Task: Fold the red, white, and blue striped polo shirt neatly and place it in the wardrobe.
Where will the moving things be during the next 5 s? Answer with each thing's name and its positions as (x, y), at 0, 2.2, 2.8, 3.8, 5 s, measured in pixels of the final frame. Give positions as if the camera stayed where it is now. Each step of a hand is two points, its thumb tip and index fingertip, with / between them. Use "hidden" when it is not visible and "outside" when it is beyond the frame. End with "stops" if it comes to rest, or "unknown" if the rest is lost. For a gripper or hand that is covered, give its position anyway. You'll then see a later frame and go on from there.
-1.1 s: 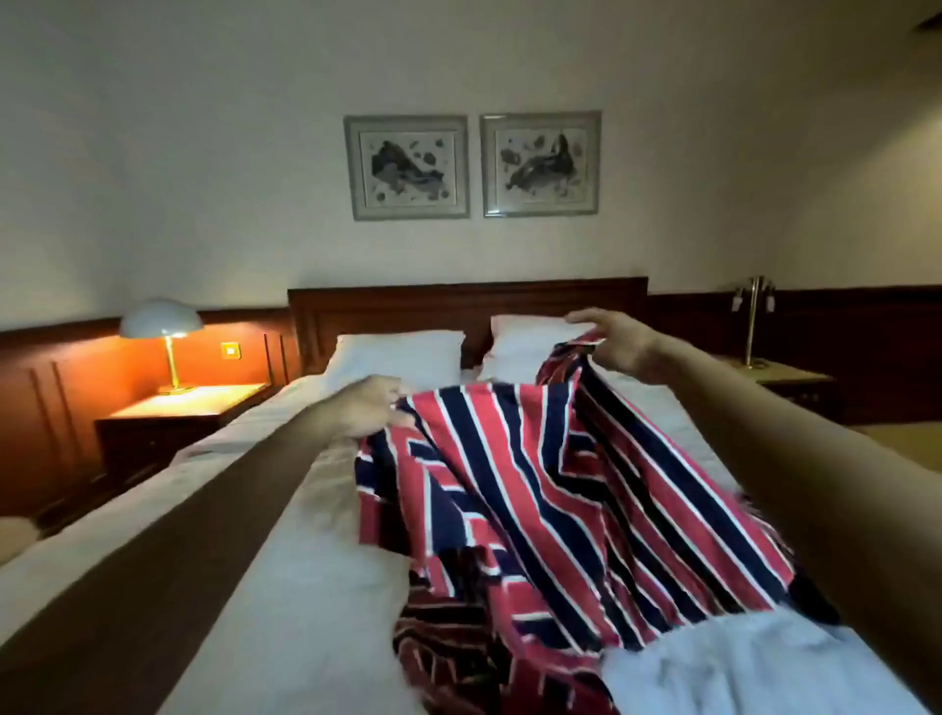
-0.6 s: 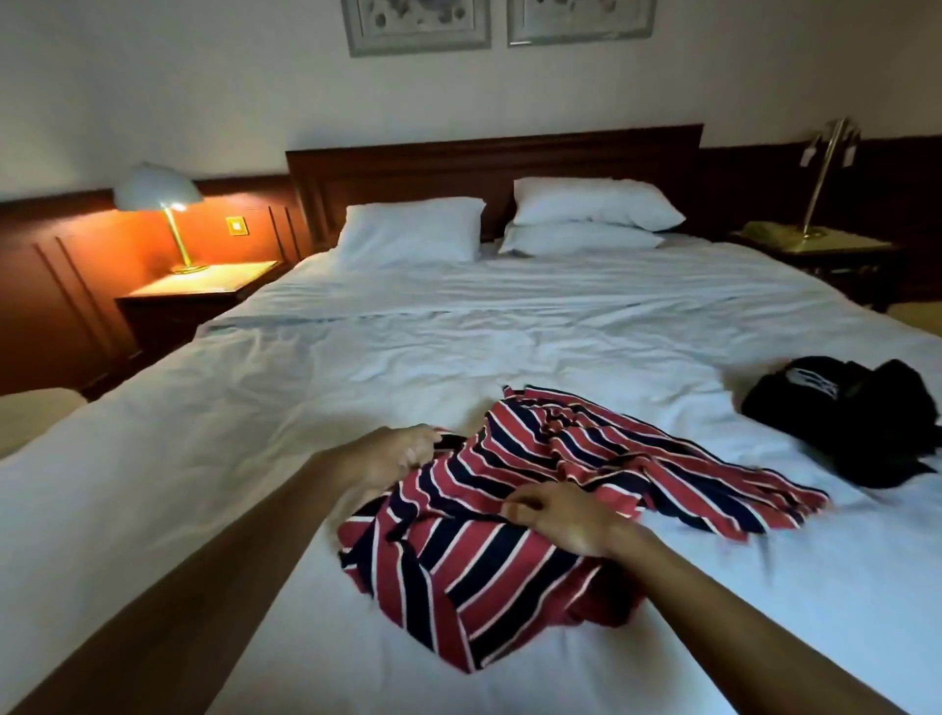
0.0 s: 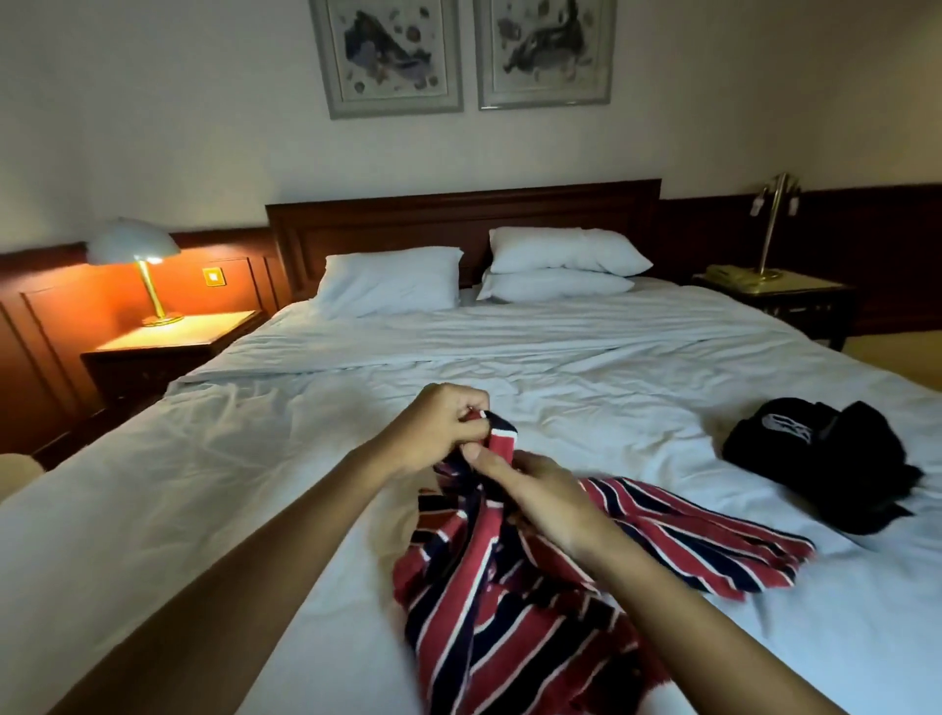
red, white and navy striped polo shirt: (530, 590) (486, 538) (495, 608) (453, 608) (457, 547)
left hand: (478, 433)/(462, 434) (272, 608)/(277, 604) (290, 611)/(259, 578) (115, 661)/(87, 624) (273, 420)/(252, 433)
right hand: (469, 447)/(472, 478) (650, 614)/(625, 626) (532, 626)/(529, 580) (506, 595)/(516, 554) (483, 500)/(489, 481)

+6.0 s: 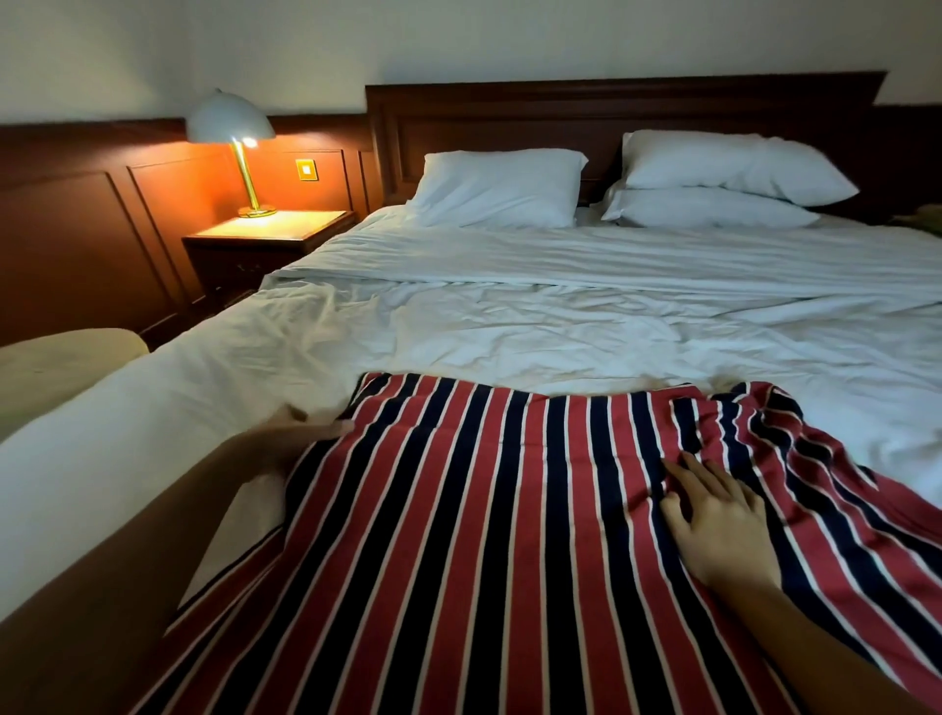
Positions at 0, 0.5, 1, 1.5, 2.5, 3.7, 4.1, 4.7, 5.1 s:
red, white and navy striped polo shirt: (559, 545) (568, 573) (594, 596) (639, 625) (618, 538) (611, 516) (599, 511) (581, 508) (601, 504)
left hand: (357, 429)/(315, 420) (318, 490)/(301, 436) (273, 549)/(258, 515) (560, 572)/(498, 510) (650, 448)/(618, 411) (640, 433)/(611, 392) (633, 425)/(601, 384) (627, 408)/(601, 381) (627, 407)/(599, 379)
right hand: (671, 496)/(670, 468) (674, 530)/(683, 479) (692, 593)/(687, 531) (806, 652)/(752, 569) (863, 452)/(882, 446) (720, 385)/(722, 382) (685, 388)/(680, 353) (691, 346)/(699, 329) (636, 387)/(651, 368)

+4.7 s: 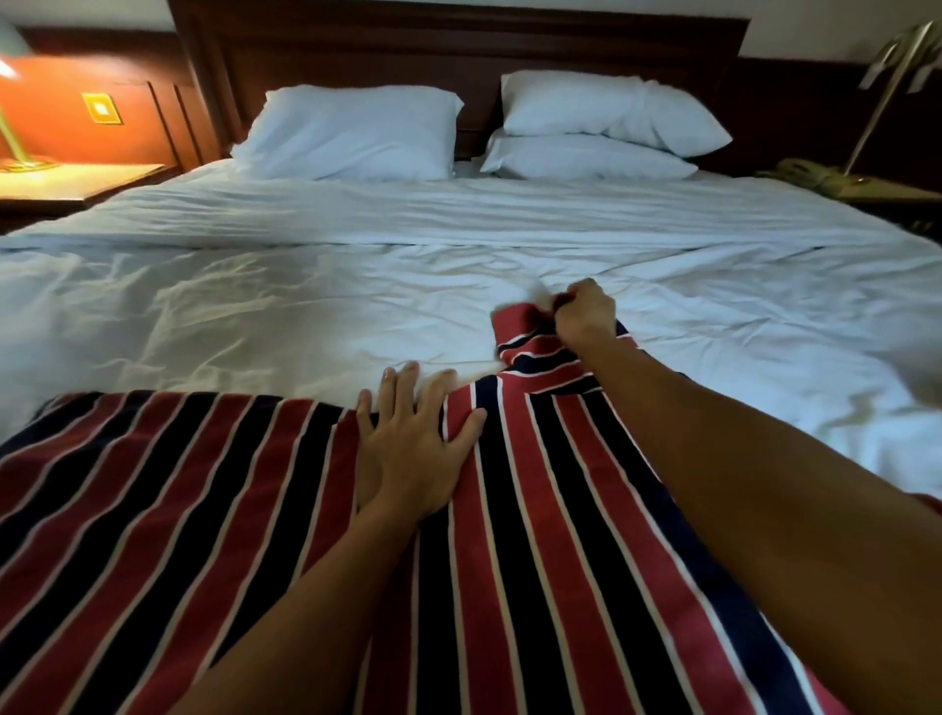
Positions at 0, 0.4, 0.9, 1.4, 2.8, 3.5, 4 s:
red, white and navy striped polo shirt: (442, 545) (459, 545) (442, 551) (482, 563) outside outside outside
left hand: (477, 410)/(450, 370) (478, 408)/(447, 367) (474, 414)/(439, 364) (473, 414)/(440, 365) (20, 704)/outside outside outside
right hand: (566, 311)/(576, 289) (495, 375)/(520, 345) (510, 296)/(517, 321) (627, 429)/(630, 380) (793, 704)/(790, 585) outside outside

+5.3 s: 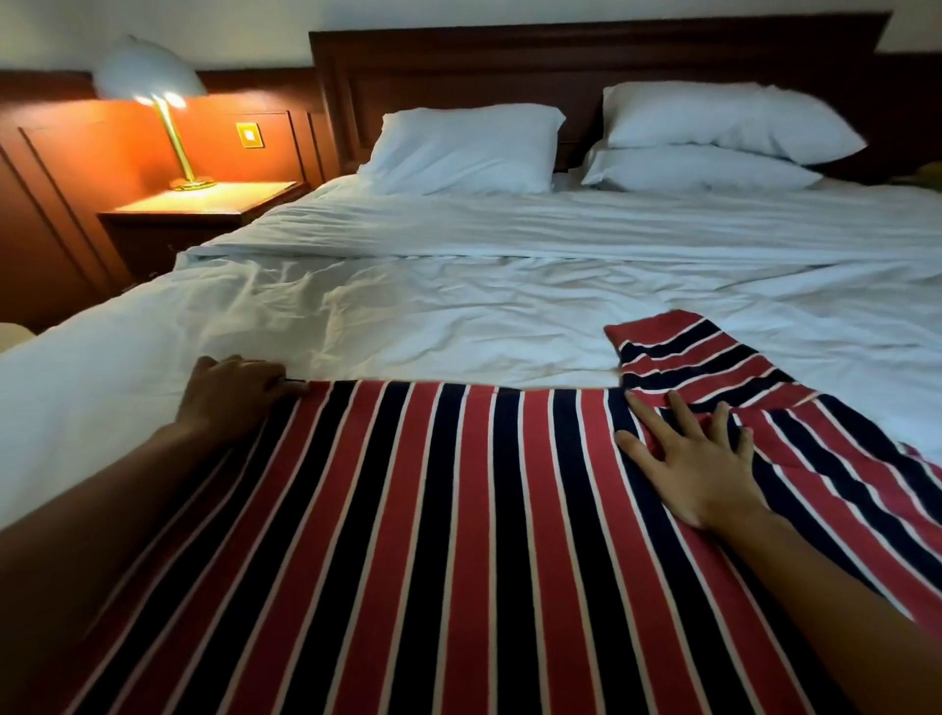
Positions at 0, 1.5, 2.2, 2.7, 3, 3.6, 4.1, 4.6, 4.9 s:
red, white and navy striped polo shirt: (515, 538) (515, 545) (515, 549) (531, 582) (567, 670) outside outside (602, 703) (561, 609)
left hand: (303, 381)/(272, 403) (284, 373)/(283, 391) (323, 473)/(333, 417) (296, 498)/(305, 435) (252, 557)/(243, 518) outside outside (24, 686)/(44, 655) (36, 584)/(74, 568)
right hand: (623, 435)/(634, 388) (629, 431)/(641, 387) (630, 430)/(645, 390) (645, 478)/(666, 426) (809, 668)/(779, 549) outside outside outside (915, 535)/(894, 445)

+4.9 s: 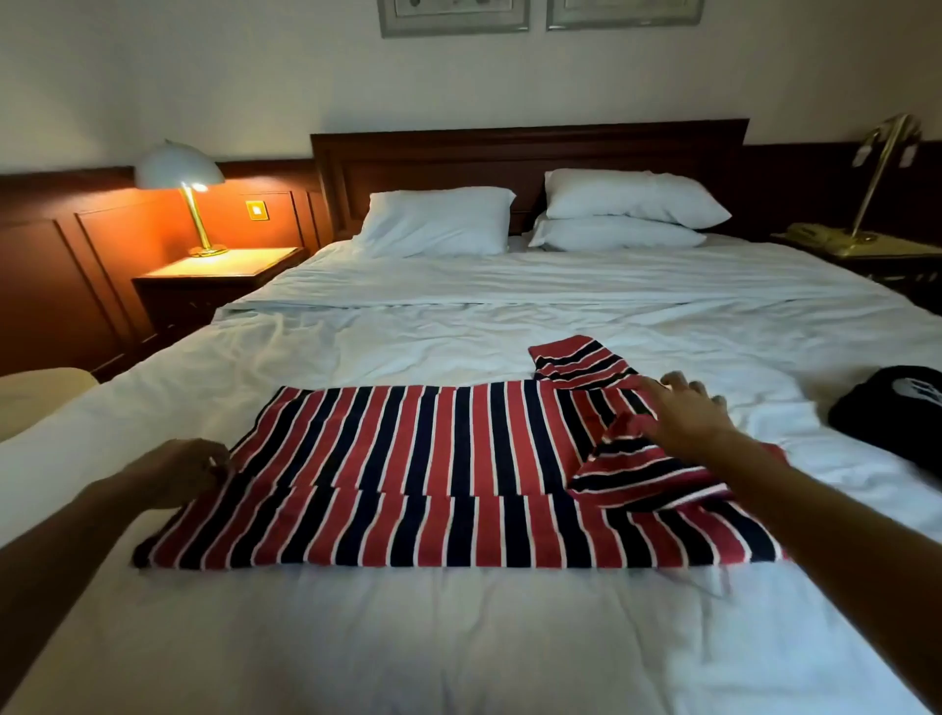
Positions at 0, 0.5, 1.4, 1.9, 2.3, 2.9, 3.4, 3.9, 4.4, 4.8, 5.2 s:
red, white and navy striped polo shirt: (478, 472) (491, 474) (522, 475) (529, 475) (515, 477) (517, 470) (513, 474) (509, 475) stops
left hand: (211, 475)/(224, 473) (215, 492)/(220, 504) (615, 470)/(602, 432) (609, 445)/(571, 415) (589, 426)/(579, 402) (561, 466)/(574, 471) (616, 511)/(606, 468) (615, 504)/(595, 462) (618, 511)/(596, 465) (629, 532)/(605, 475) (611, 522)/(593, 481)
right hand: (633, 422)/(633, 386) (608, 487)/(604, 457) (787, 563)/(774, 498) (697, 469)/(710, 434) (676, 423)/(672, 396) (750, 480)/(737, 473) (706, 460)/(703, 497) (739, 512)/(701, 502) (687, 504)/(678, 465) (696, 502)/(696, 456) (710, 534)/(714, 533)

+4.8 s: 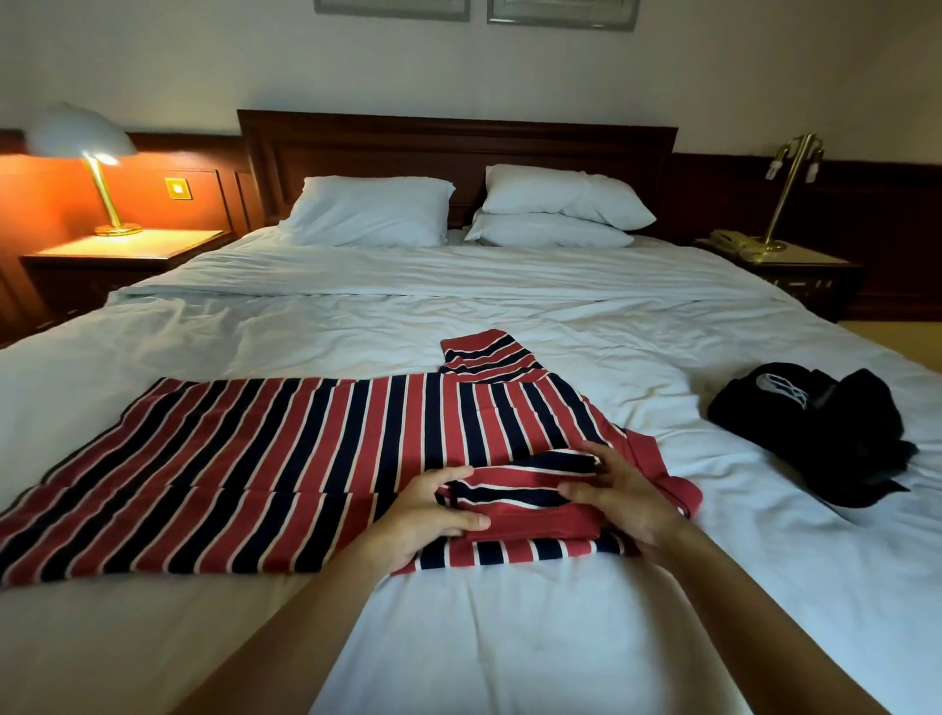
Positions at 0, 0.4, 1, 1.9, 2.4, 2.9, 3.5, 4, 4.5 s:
red, white and navy striped polo shirt: (383, 472) (372, 472) (364, 479) (351, 488) (342, 491) (371, 495) (394, 495) (401, 506) (407, 503)
left hand: (493, 527)/(481, 469) (475, 517)/(467, 476) (295, 440)/(281, 405) (163, 449)/(180, 441) (301, 478)/(310, 438) (525, 478)/(518, 464) (487, 375)/(481, 382) (489, 447)/(493, 432) (505, 423)/(502, 401)
right hand: (561, 495)/(570, 449) (570, 526)/(576, 525) (434, 421)/(441, 395) (522, 409)/(520, 408) (529, 478)/(528, 452) (582, 481)/(591, 473) (543, 404)/(543, 395) (561, 433)/(562, 415) (564, 427)/(566, 411)

